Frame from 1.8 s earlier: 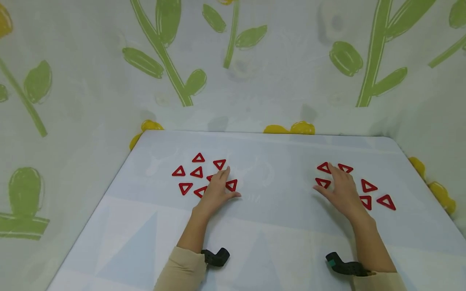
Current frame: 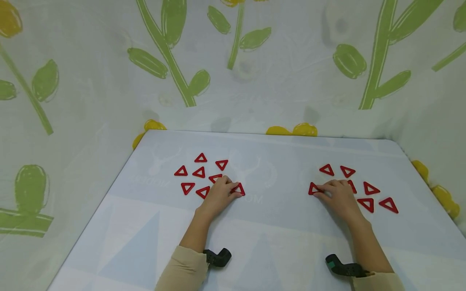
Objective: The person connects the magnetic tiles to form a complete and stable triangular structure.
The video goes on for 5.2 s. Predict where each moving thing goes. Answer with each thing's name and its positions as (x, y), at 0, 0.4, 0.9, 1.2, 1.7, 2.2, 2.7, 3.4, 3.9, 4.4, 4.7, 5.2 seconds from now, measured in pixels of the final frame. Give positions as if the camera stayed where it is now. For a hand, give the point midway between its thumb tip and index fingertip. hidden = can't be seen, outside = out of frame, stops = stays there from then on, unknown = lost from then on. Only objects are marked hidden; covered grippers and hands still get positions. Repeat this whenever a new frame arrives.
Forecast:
red and yellow triangular magnetic tile: (239, 190) (240, 190) (242, 190) (244, 191) (246, 192) (248, 193) (251, 194) (258, 195) (261, 196) stops
red and yellow triangular magnetic tile: (315, 189) (311, 191) (306, 192) (303, 193) (297, 196) (290, 197) (284, 197) (280, 197) (277, 197) (274, 197) stops
left hand: (239, 190) (239, 192) (241, 192) (242, 192) (244, 194) (246, 195) (250, 196) (255, 195) (260, 196) stops
right hand: (317, 191) (313, 194) (309, 195) (306, 196) (299, 198) (292, 200) (287, 199) (282, 199) (278, 199) stops

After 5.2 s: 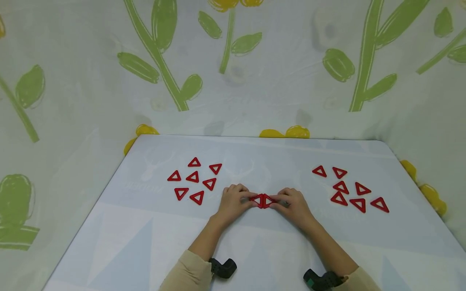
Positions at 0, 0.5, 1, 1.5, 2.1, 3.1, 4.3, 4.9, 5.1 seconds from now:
red and yellow triangular magnetic tile: (339, 199) (339, 199) (339, 199) (339, 199) (339, 199) (338, 198) (322, 206) (313, 208) (311, 208)
right hand: (270, 203) (275, 201) (291, 199) (312, 198) (333, 198) (339, 200) (322, 206) (315, 209) (312, 210)

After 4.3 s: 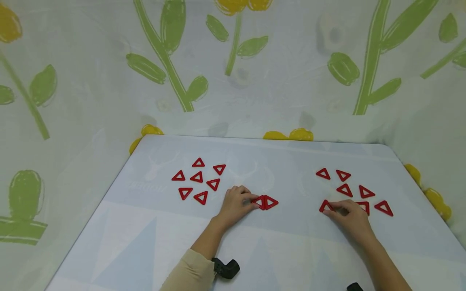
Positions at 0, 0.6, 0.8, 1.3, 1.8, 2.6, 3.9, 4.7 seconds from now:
red and yellow triangular magnetic tile: (326, 208) (317, 209) (315, 210) (305, 211) (294, 211) (281, 210) stops
right hand: (326, 209) (318, 212) (316, 212) (306, 214) (295, 214) (281, 212) (275, 202) (294, 189)

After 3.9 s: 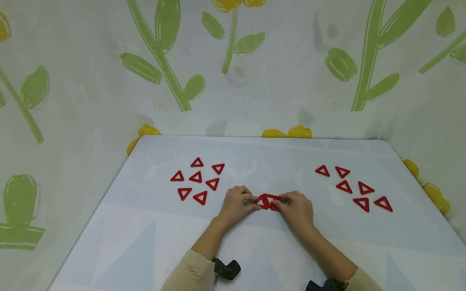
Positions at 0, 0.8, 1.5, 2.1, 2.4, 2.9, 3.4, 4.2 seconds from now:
red and yellow triangular magnetic tile: (277, 205) (279, 207) (277, 209) (277, 210) (277, 211) (275, 213) (274, 213) (270, 212)
red and yellow triangular magnetic tile: (323, 171) (323, 171) (323, 171) (323, 170) (321, 171) (317, 173) (313, 176) (304, 183)
right hand: (275, 201) (294, 187) (320, 170) (323, 170) (321, 171) (318, 173) (314, 176) (305, 184)

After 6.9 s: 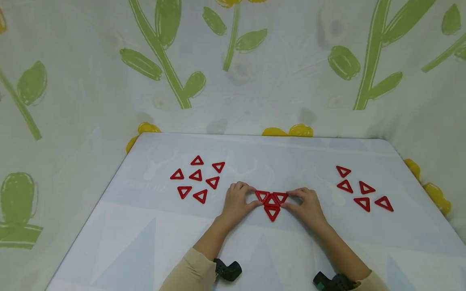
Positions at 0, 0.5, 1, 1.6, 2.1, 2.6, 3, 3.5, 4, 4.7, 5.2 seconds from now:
red and yellow triangular magnetic tile: (262, 196) (262, 196) (263, 197) (265, 198) (268, 199) (270, 199) (267, 201) (268, 205) (271, 210) stops
red and yellow triangular magnetic tile: (272, 213) (272, 213) (272, 214) (273, 214) (273, 214) (274, 214) (273, 215) (277, 214) (283, 211) (283, 209) (279, 208)
red and yellow triangular magnetic tile: (280, 197) (279, 197) (278, 197) (276, 197) (276, 199) (274, 199) (273, 200) stops
left hand: (257, 198) (257, 197) (258, 197) (261, 199) (264, 202) (268, 205) (264, 196) (265, 202) (264, 208) stops
right hand: (284, 200) (283, 198) (281, 198) (280, 202) (279, 204) (278, 205) (274, 209) (273, 214) (281, 213) (285, 211) (280, 209)

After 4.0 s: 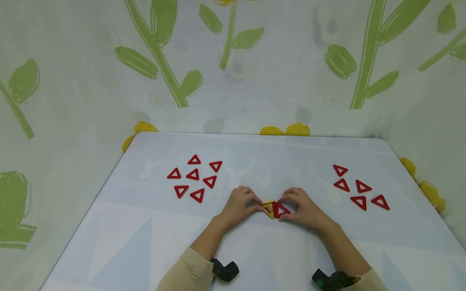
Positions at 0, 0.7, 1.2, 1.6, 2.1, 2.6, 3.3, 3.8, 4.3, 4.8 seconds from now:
red and yellow triangular magnetic tile: (268, 209) (268, 209) (269, 209) (269, 208) (270, 206) (269, 201) (269, 195) (269, 185) (268, 175) (267, 164)
red and yellow triangular magnetic tile: (270, 208) (270, 208) (271, 208) (271, 208) (270, 207) (270, 202) (269, 196) (269, 186) (268, 176) (267, 165)
red and yellow triangular magnetic tile: (280, 210) (280, 208) (276, 207) (274, 206) (273, 204) (272, 199) (272, 192) (271, 183) (270, 173) (269, 163)
red and yellow triangular magnetic tile: (269, 204) (269, 203) (269, 203) (269, 203) (268, 201) (267, 197) (267, 192) (267, 182) (266, 172) (264, 162)
left hand: (261, 208) (261, 208) (261, 208) (261, 209) (264, 208) (264, 203) (263, 197) (262, 188) (261, 178) (260, 167)
right hand: (278, 212) (282, 210) (278, 208) (275, 207) (275, 206) (274, 205) (273, 199) (272, 188) (271, 178) (270, 167)

